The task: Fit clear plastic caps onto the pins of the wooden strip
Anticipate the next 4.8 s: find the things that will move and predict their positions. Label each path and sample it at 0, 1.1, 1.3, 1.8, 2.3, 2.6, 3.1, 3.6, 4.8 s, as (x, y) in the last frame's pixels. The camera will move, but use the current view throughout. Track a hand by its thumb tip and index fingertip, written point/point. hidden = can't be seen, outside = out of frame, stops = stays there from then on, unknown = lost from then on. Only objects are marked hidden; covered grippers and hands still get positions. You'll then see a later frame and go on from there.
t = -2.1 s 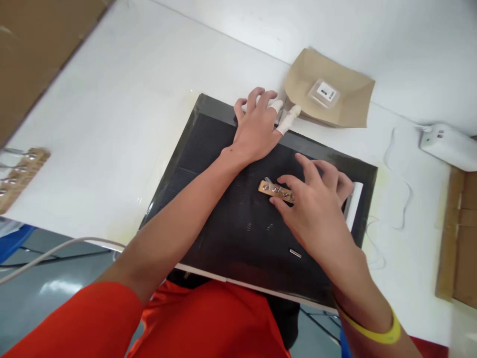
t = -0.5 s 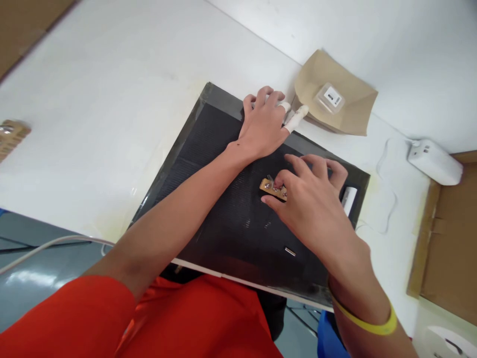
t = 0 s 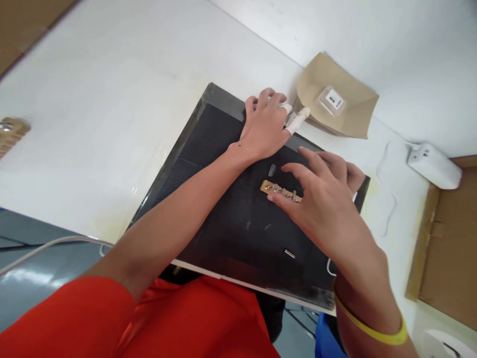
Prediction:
left hand: (287, 121)/(289, 120) (288, 122)/(294, 119) (287, 121)/(292, 122) (291, 120)/(295, 115) (289, 120)/(289, 123) (286, 121)/(287, 123) (291, 120)/(294, 121) (289, 120)/(290, 121) (294, 111)/(286, 120)
right hand: (275, 186)/(282, 172) (268, 190)/(276, 190) (265, 192)/(275, 190) (269, 193)/(279, 185) (268, 196)/(278, 181) (268, 196)/(279, 186) (271, 192)/(280, 179) (271, 190)/(281, 185) (293, 173)/(306, 189)

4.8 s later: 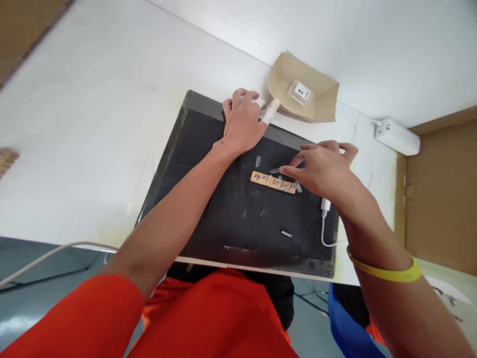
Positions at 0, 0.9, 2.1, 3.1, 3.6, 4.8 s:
clear plastic cap: (275, 170) (273, 167) (280, 175) (278, 181) stops
right hand: (278, 161)/(291, 174) (273, 162)/(282, 164) (290, 184)/(294, 138) (280, 184)/(294, 133) (282, 185)/(292, 135) (282, 184)/(302, 135)

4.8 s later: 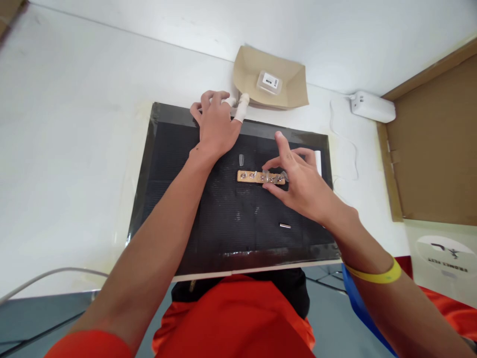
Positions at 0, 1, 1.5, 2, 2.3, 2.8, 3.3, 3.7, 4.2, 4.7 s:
clear plastic cap: (265, 177) (258, 185) (258, 185) (258, 185) (258, 185) (258, 185) (246, 197) (239, 203) (243, 204) (253, 216)
left hand: (242, 102)/(241, 107) (230, 80)/(229, 67) unknown
right hand: (269, 179)/(275, 126) (295, 208)/(324, 173) (396, 259)/(386, 220) (432, 295)/(420, 268) (317, 241)/(340, 230) (287, 223)/(299, 211) (292, 225)/(302, 214) (297, 224)/(307, 216) (297, 224)/(306, 216) (299, 224)/(311, 214)

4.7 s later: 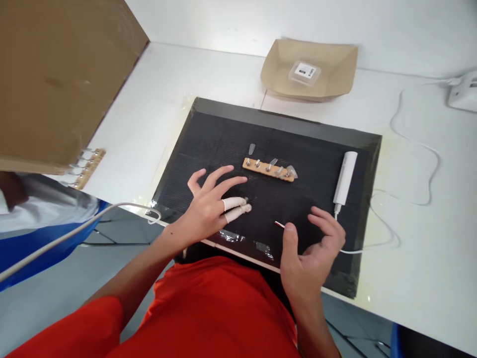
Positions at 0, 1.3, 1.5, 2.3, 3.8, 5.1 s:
clear plastic cap: (247, 202) (244, 203) (245, 203) (240, 212) (271, 166) (270, 166)
left hand: (246, 205)/(243, 204) (245, 212)/(245, 195) (241, 208)/(241, 197) (238, 211)/(235, 205) (275, 177)/(267, 162) (255, 148)/(249, 148)

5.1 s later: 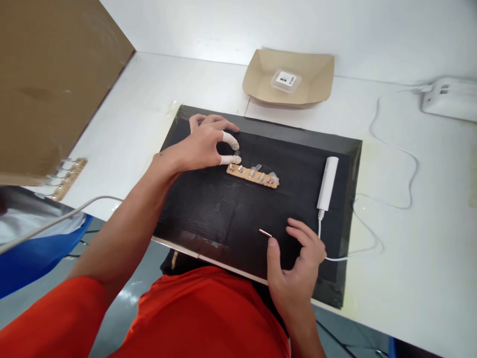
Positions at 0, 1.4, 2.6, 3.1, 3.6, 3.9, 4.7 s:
clear plastic cap: (236, 153) (233, 156) (232, 165) (214, 179) (199, 205) (192, 201) (199, 192)
left hand: (238, 156)/(234, 155) (231, 161)/(231, 159) (231, 172)/(233, 164) (213, 185)/(215, 181) (202, 213)/(197, 204) (198, 216)/(190, 195) (205, 200)/(202, 188)
right hand: (274, 237)/(286, 229) (278, 241)/(289, 233) (274, 240)/(282, 234) (268, 241)/(279, 234) (269, 241)/(277, 236) (270, 242)/(276, 237) (272, 244)/(279, 240)

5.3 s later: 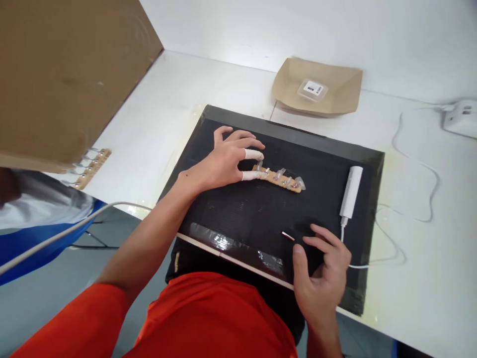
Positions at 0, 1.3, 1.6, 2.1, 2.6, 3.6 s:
left hand: (260, 174)/(260, 165) (261, 181)/(260, 165) (260, 176)/(259, 166) (260, 179)/(260, 163) (257, 175)/(259, 166) (262, 185)/(261, 152)

